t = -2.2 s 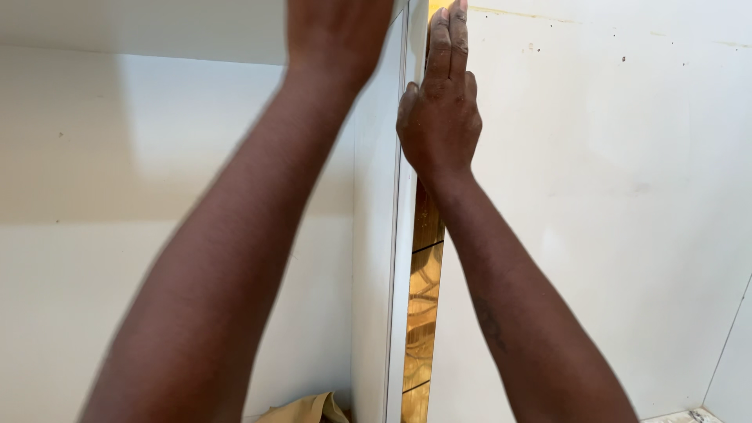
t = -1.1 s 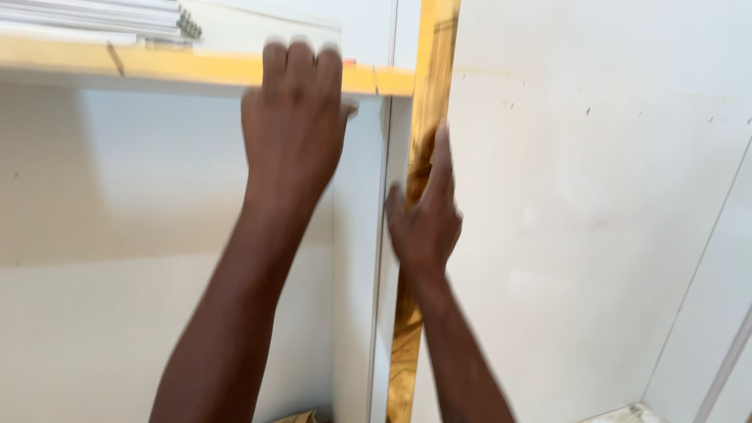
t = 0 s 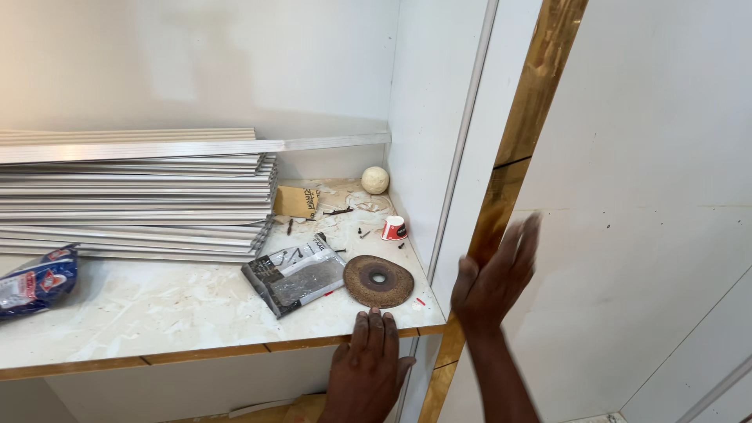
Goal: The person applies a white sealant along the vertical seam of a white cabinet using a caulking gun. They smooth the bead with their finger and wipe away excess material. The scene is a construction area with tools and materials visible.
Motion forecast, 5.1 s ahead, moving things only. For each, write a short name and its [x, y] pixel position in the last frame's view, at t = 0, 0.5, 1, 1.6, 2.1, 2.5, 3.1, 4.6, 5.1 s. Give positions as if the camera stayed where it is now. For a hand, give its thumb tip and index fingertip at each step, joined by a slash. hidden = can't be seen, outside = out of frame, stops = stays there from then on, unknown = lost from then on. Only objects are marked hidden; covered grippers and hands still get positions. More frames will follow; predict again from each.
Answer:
cream-white ball: [375, 180] [375, 180] [375, 180] [375, 180] outside outside hidden hidden hidden
left hand: [412, 363]/[386, 318] [388, 355]/[366, 316] [423, 294]/[392, 269] [413, 338]/[399, 320] outside outside unknown
right hand: [468, 254]/[517, 223] [491, 137]/[504, 106] [448, 153]/[460, 125] [393, 241]/[389, 220] outside outside unknown

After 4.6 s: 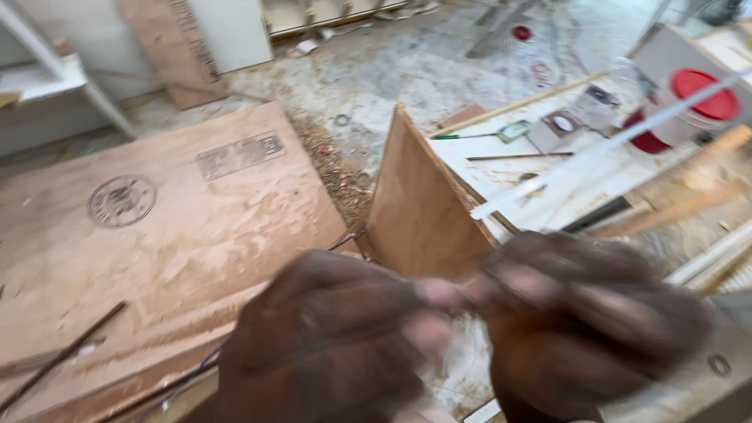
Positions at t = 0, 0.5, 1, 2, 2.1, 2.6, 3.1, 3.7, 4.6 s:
cream-white ball: hidden hidden hidden [361, 283] [348, 289] [290, 226] [251, 176] [215, 153] [299, 144]
left hand: [419, 335]/[412, 283] [469, 212]/[469, 176] [380, 186]/[376, 151] [369, 269]/[348, 222] [340, 260]/[318, 214] [265, 203]/[289, 178] [211, 164]/[253, 149] [197, 148]/[237, 143] [264, 143]/[295, 134]

